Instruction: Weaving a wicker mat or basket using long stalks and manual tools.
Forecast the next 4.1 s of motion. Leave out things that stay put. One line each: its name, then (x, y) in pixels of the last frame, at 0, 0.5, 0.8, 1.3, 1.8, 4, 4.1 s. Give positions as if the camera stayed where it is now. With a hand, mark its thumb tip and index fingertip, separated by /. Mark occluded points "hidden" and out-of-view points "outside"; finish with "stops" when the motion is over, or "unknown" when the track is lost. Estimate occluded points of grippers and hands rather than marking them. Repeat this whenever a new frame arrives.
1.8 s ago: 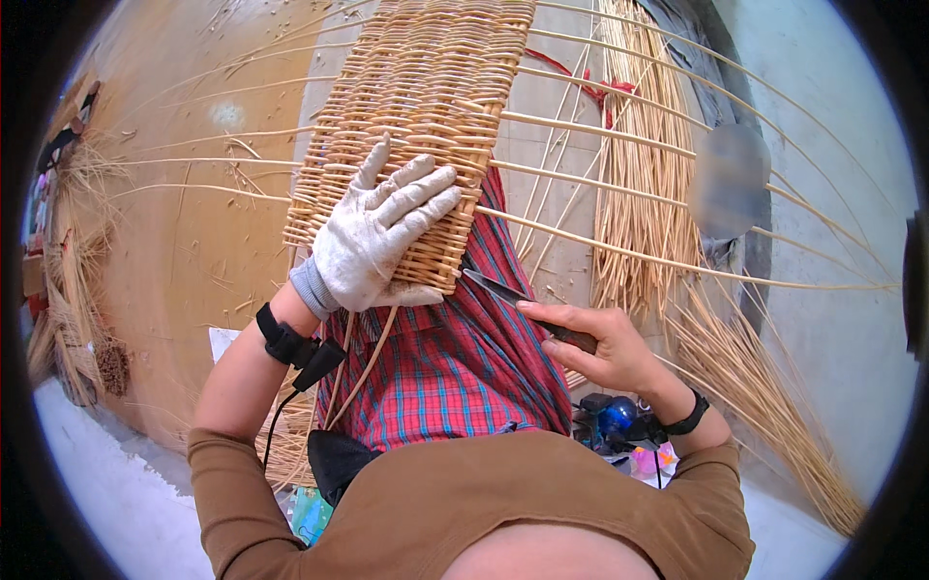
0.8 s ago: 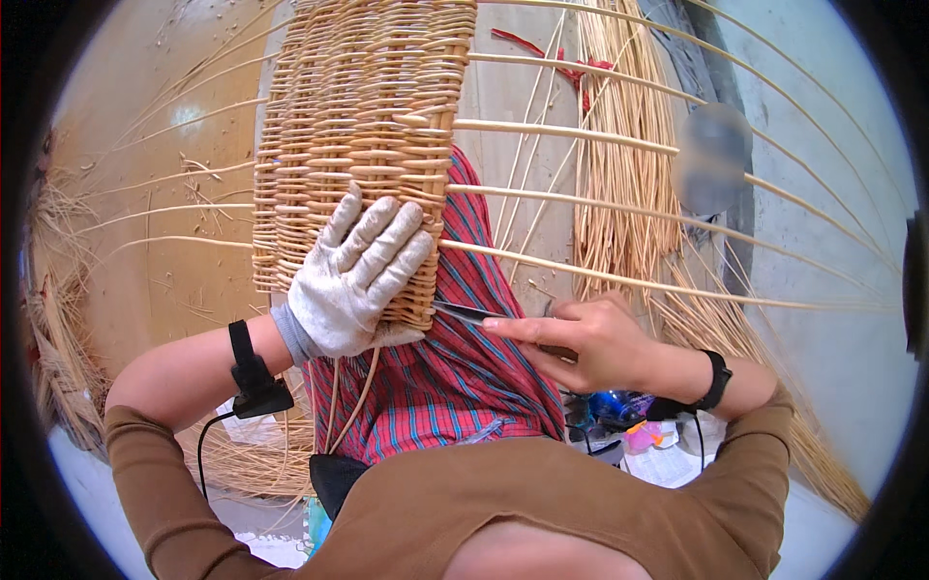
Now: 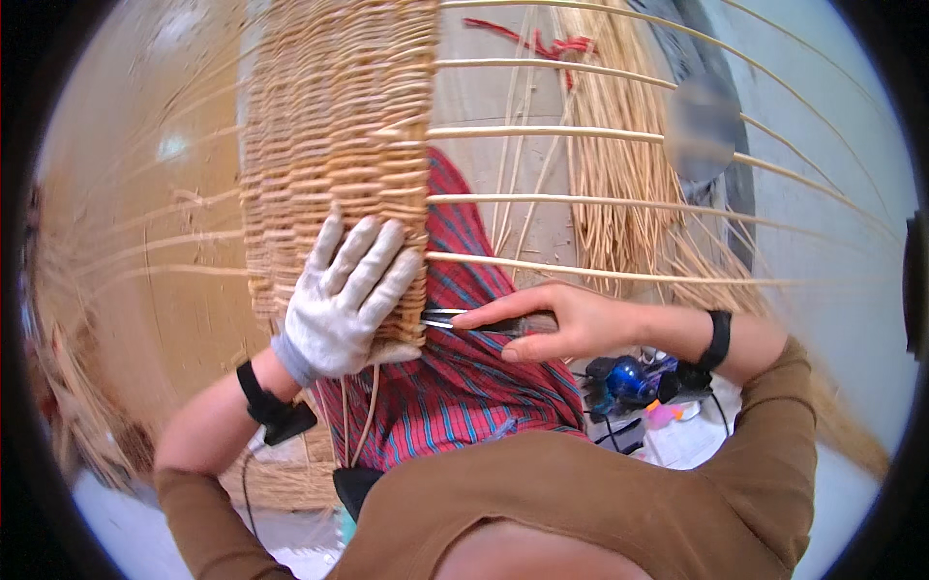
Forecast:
woven wicker panel with spokes: (341, 159) (337, 130) (324, 121) (331, 118) (345, 132) (338, 154) (338, 153)
wooden-handled knife: (493, 322) (511, 318) (511, 318) (511, 318) (511, 318) (457, 350) (462, 353)
single wicker stalk: hidden (515, 158) (517, 143) (513, 157) (605, 235) (584, 311) (580, 313)
left hand: (408, 351)/(411, 254) (402, 359)/(394, 275) (400, 370)/(389, 284) (393, 360)/(377, 280) (400, 347)/(377, 258) (327, 270)/(259, 237) (314, 266)/(251, 239)
right hand: (500, 358)/(451, 325) (492, 237)/(495, 233) (484, 222)/(495, 222) (496, 232)/(492, 227) (601, 279)/(597, 268) (480, 388)/(466, 355) (481, 391)/(465, 357)

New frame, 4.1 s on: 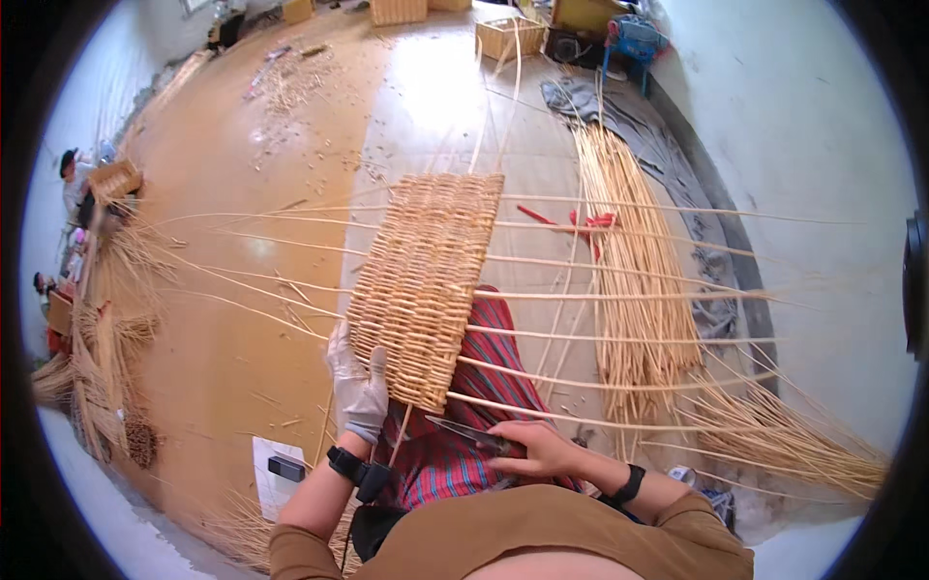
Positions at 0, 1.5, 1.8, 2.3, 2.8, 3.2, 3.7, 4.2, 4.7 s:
woven wicker panel with spokes: (422, 284) outside (315, 127) (278, 216) (237, 251) (262, 243) (286, 267) (331, 259) (355, 253)
wooden-handled knife: (482, 438) (493, 345) (537, 323) (633, 290) (527, 458) stops
cutters with red and white handles: (564, 453) (564, 453) (564, 453) (564, 453) (564, 453) (563, 445) (578, 414) (533, 418) (447, 342)
left hand: (391, 352)/(350, 322) (169, 103)/(151, 49) (187, 273)/(159, 218) (182, 370)/(154, 322) (168, 375)/(139, 345) (210, 370)/(177, 332) (228, 392)/(198, 361) (256, 380)/(224, 365) (271, 385)/(234, 370)
right hand: (492, 466)/(484, 441) (495, 370)/(496, 340) (533, 346)/(546, 325) (614, 303)/(623, 298) (580, 422)/(574, 412) (572, 454)/(575, 451) (577, 417)/(584, 411) (531, 424)/(518, 396) (450, 353)/(471, 360)

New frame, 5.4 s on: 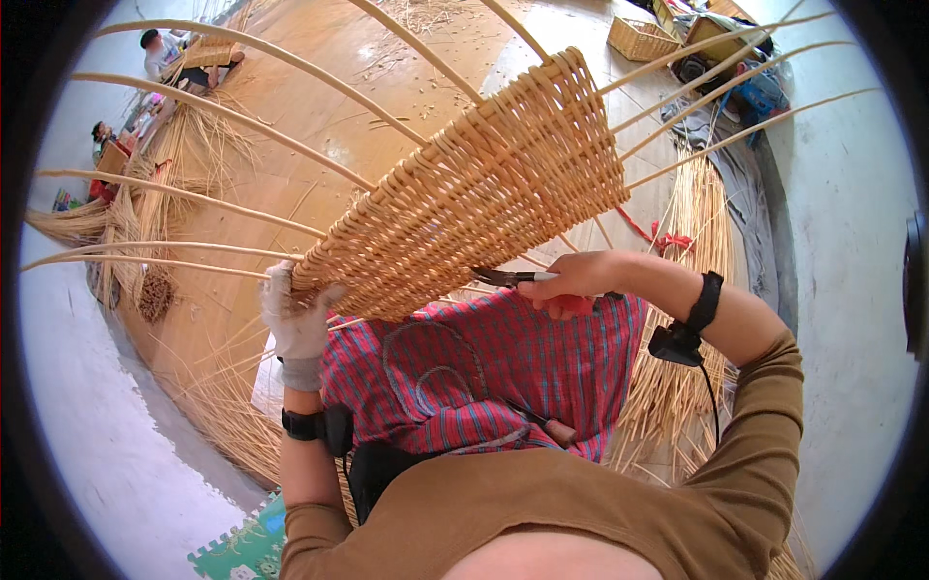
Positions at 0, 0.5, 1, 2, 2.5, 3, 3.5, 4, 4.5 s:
woven wicker panel with spokes: (472, 196) (478, 205) (473, 204) (475, 206) (455, 196) (451, 193) (413, 251) (419, 287) (418, 276)
left hand: (334, 289)/(300, 264) (334, 284)/(304, 257) (334, 284)/(304, 259) (326, 285)/(302, 259) (324, 282)/(295, 253) (307, 285)/(285, 256) (304, 314)/(272, 288) (310, 322)/(281, 295) (297, 308)/(278, 298)
right hand: (514, 289)/(545, 312) (520, 312)/(543, 289) (515, 311)/(529, 309) (513, 309)/(525, 282) (600, 380)/(597, 395) (630, 331)/(631, 322) (511, 234)/(555, 192) (506, 280)/(551, 249) (561, 202)/(583, 169)

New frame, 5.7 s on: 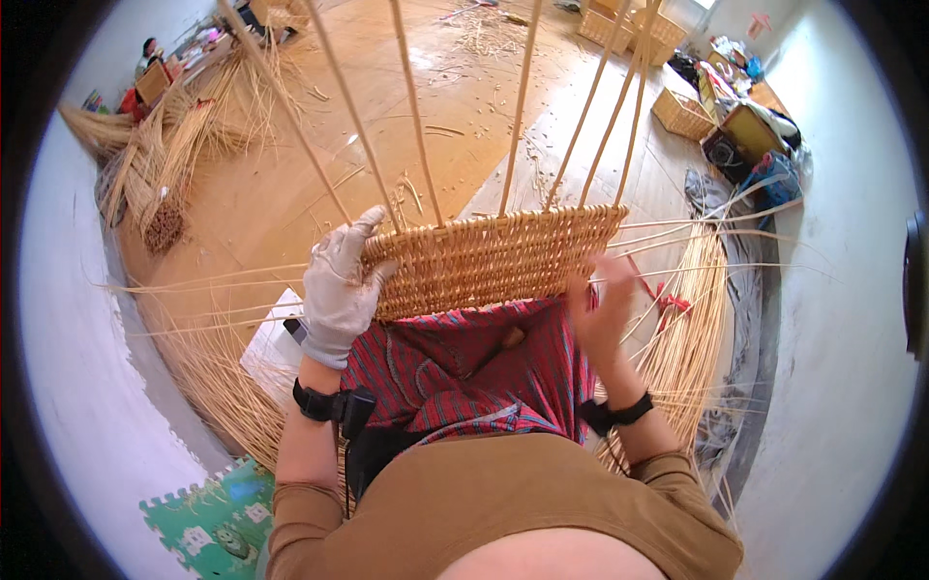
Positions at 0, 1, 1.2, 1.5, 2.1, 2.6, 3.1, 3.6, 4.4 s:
woven wicker panel with spokes: (493, 261) (471, 257) (472, 254) (479, 253) (477, 257) (498, 253) (498, 257) (439, 245) (419, 219)
wooden-handled knife: (505, 342) (527, 287) (438, 271) (415, 290) (437, 301) (437, 260) (493, 300) (558, 437) (544, 419)
dirty white work glove: hidden hidden hidden hidden hidden hidden hidden (530, 485) (509, 489)
left hand: (388, 264)/(377, 211) (375, 142)/(395, 154) (412, 162)/(428, 177) (396, 161)/(419, 178) (448, 191)/(455, 181) (423, 192)/(430, 180) (433, 203)/(444, 200) (302, 167)/(312, 164) (348, 166)/(337, 160)
right hand: (564, 282)/(581, 261) (523, 298)/(536, 297) (444, 273)/(434, 281) (409, 265)/(400, 287) (422, 272)/(415, 297) (431, 247)/(422, 272) (513, 291)/(497, 326) (559, 438)/(559, 440) (473, 492)/(482, 479)

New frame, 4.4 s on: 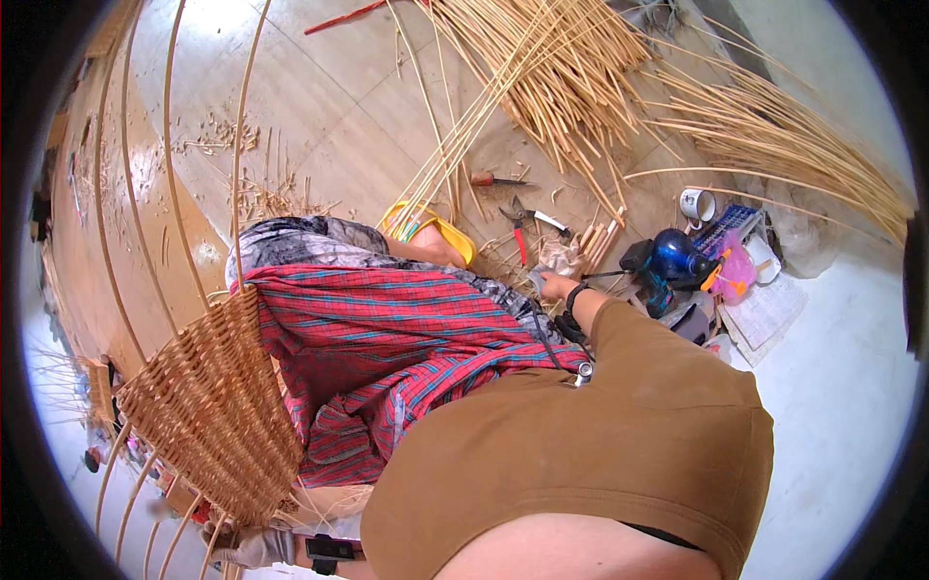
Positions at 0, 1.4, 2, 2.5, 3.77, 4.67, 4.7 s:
dirty white work glove: (556, 264) (315, 318) (330, 370) (348, 360) (366, 370) (356, 382) (357, 383)
left hand: (208, 536)/(202, 514) (320, 368)/(307, 310) (346, 313)/(352, 283) (370, 312)/(369, 286) (359, 315)/(381, 301) (358, 318)/(361, 300) (358, 318)/(361, 300)
right hand: (542, 301)/(535, 277) (390, 269)/(409, 242) (346, 313)/(316, 303) (354, 305)/(339, 287) (340, 271)/(355, 266) (338, 278)/(354, 281) (338, 283)/(354, 283)

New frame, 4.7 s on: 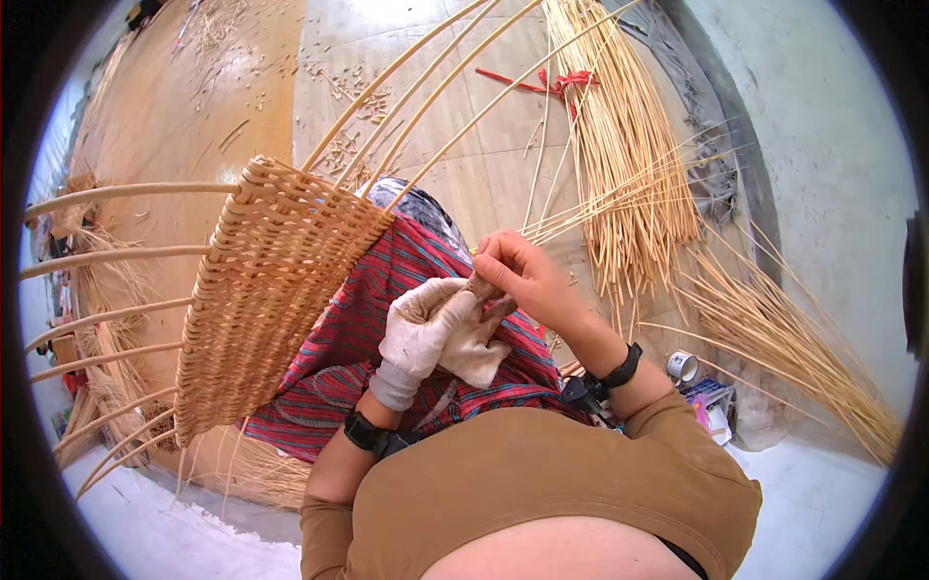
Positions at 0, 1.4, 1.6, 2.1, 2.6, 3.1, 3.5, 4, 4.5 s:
dirty white work glove: (478, 336) (471, 340) (471, 338) (468, 341) (462, 326) (448, 314) (452, 314) (452, 326) (455, 332)
left hand: (470, 298)/(472, 288) (462, 301)/(471, 297) (459, 298)/(469, 293) (458, 298)/(464, 293) (436, 288)/(451, 280) (407, 275)/(426, 255) (431, 294)/(436, 272) (435, 303)/(450, 272) (436, 285)/(451, 269)
right hand: (477, 262)/(480, 271) (478, 277)/(473, 277) (485, 267)/(471, 275) (469, 291)/(463, 280) (538, 200)/(538, 205) (508, 228)/(516, 216) (463, 251)/(457, 257) (465, 256)/(463, 247) (459, 286)/(459, 280)

